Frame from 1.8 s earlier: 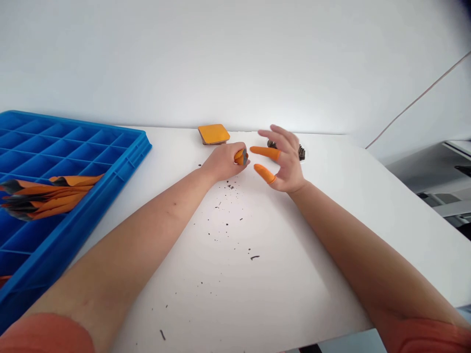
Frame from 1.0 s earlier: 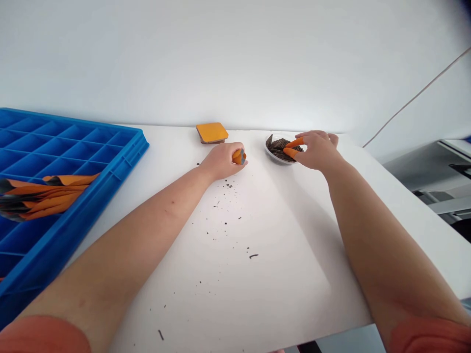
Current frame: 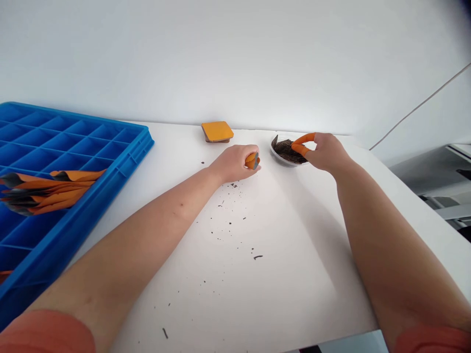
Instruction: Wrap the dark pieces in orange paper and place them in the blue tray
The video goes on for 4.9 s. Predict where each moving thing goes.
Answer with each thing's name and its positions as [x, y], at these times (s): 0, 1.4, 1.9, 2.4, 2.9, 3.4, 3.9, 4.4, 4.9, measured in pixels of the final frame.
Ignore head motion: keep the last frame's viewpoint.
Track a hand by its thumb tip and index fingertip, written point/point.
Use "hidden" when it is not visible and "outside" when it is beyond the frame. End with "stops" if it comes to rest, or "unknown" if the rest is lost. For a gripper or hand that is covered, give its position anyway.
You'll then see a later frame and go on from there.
orange paper pouch: [252, 161] [250, 160] [248, 155] [246, 153] [247, 153] [247, 156] [245, 155] [247, 159] [244, 155]
dark flat square piece: hidden [274, 140] [260, 146] [259, 149] [262, 145] [258, 148] [256, 154] [258, 161] [251, 156]
left hand: [256, 169]/[250, 164] [264, 163]/[253, 167] [265, 158]/[254, 163] [263, 155]/[251, 162] [260, 158]/[251, 161] [258, 161]/[245, 160] [251, 163]/[244, 159] [253, 167]/[244, 163] [253, 168]/[246, 162]
right hand: [294, 148]/[296, 147] [288, 135]/[281, 133] [274, 141]/[267, 144] [274, 143]/[267, 146] [272, 139]/[269, 142] [268, 142]/[267, 147] [262, 148]/[262, 150] [260, 152]/[260, 155] [265, 153]/[252, 154]

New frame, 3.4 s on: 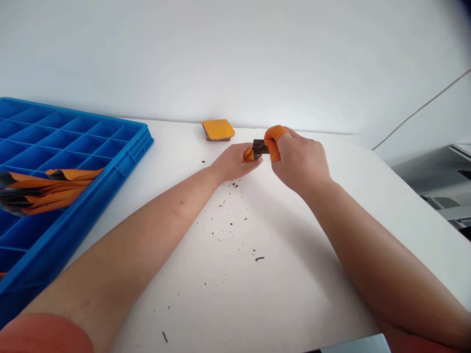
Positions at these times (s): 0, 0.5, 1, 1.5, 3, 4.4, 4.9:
dark flat square piece: [260, 147] [258, 153] [259, 160] [252, 155] [258, 150] [252, 149] hidden
left hand: [260, 160]/[246, 160] [252, 162]/[245, 159] [254, 166]/[245, 162] [255, 168]/[248, 161] [254, 169]/[257, 159] [255, 167]/[253, 158] [255, 164]/[253, 154]
right hand: [270, 141]/[269, 146] [264, 147]/[264, 149] [262, 151]/[262, 154] [267, 152]/[253, 153] [263, 150]/[258, 143] [260, 148]/[258, 135] [259, 152]/[252, 146]

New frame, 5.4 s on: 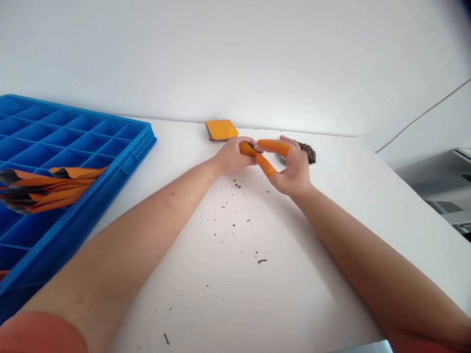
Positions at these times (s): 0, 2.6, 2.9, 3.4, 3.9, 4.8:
orange paper pouch: [247, 149] [255, 153] [253, 157] [252, 160] [256, 141] [251, 139]
left hand: [261, 162]/[258, 155] [280, 126]/[282, 144] [282, 129]/[282, 148] [279, 133]/[279, 147] [273, 152]/[271, 149] [256, 144]/[254, 144]
right hand: [259, 158]/[255, 148] [271, 149]/[262, 147] [270, 152]/[261, 152] [259, 165]/[255, 157] [269, 147]/[264, 143] [295, 131]/[284, 123]

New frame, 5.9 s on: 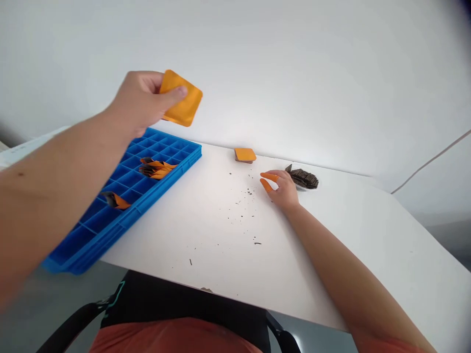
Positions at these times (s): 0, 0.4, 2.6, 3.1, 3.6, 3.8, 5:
orange paper pouch: [181, 98] [122, 156] [133, 183] stops
left hand: [188, 89]/[182, 94] [124, 148]/[123, 150] unknown

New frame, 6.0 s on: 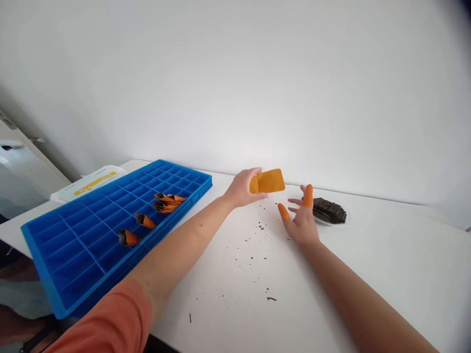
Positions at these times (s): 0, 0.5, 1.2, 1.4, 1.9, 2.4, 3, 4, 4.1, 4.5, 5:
orange paper pouch: [270, 180] [272, 202] [270, 205] [270, 205] [270, 206] [271, 205] [269, 205] [269, 205] [269, 205] [266, 210] [264, 213]
left hand: [269, 195]/[263, 169] [265, 216]/[267, 192] [261, 207]/[268, 197] [261, 207]/[268, 199] [260, 206]/[267, 199] [260, 206]/[267, 198] [259, 206]/[265, 199] [260, 208]/[265, 199] [261, 209]/[266, 199] [269, 224]/[270, 200] [271, 226]/[271, 202]
right hand: [279, 205]/[305, 184] [274, 208]/[275, 207] [275, 212]/[274, 209] [274, 212]/[274, 209] [275, 211]/[276, 207] [275, 211]/[276, 207] [275, 212]/[276, 208] [274, 213]/[274, 210] [273, 213]/[274, 210] [268, 216]/[271, 217] [265, 217]/[268, 220]

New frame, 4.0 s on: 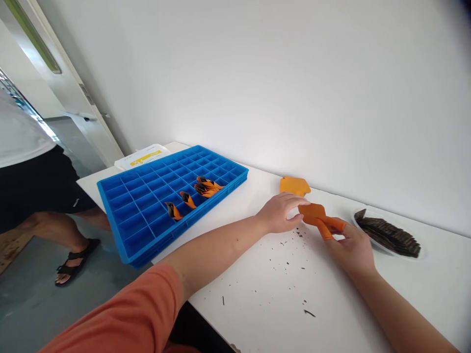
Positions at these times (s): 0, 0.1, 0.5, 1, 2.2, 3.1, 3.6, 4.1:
orange paper pouch: [312, 213] [312, 213] [308, 217] [305, 219] [308, 216] [308, 215] [308, 215] [308, 211]
left hand: [302, 214]/[310, 206] [302, 215]/[311, 205] [311, 233]/[316, 208] [313, 236]/[317, 210] [311, 234]/[315, 205] [310, 233]/[305, 212] [308, 233]/[300, 220] [310, 229]/[302, 216]
right hand: [317, 223]/[315, 219] [316, 223]/[315, 220] [312, 225]/[312, 226] [308, 225]/[308, 228] [310, 223]/[309, 226] stops

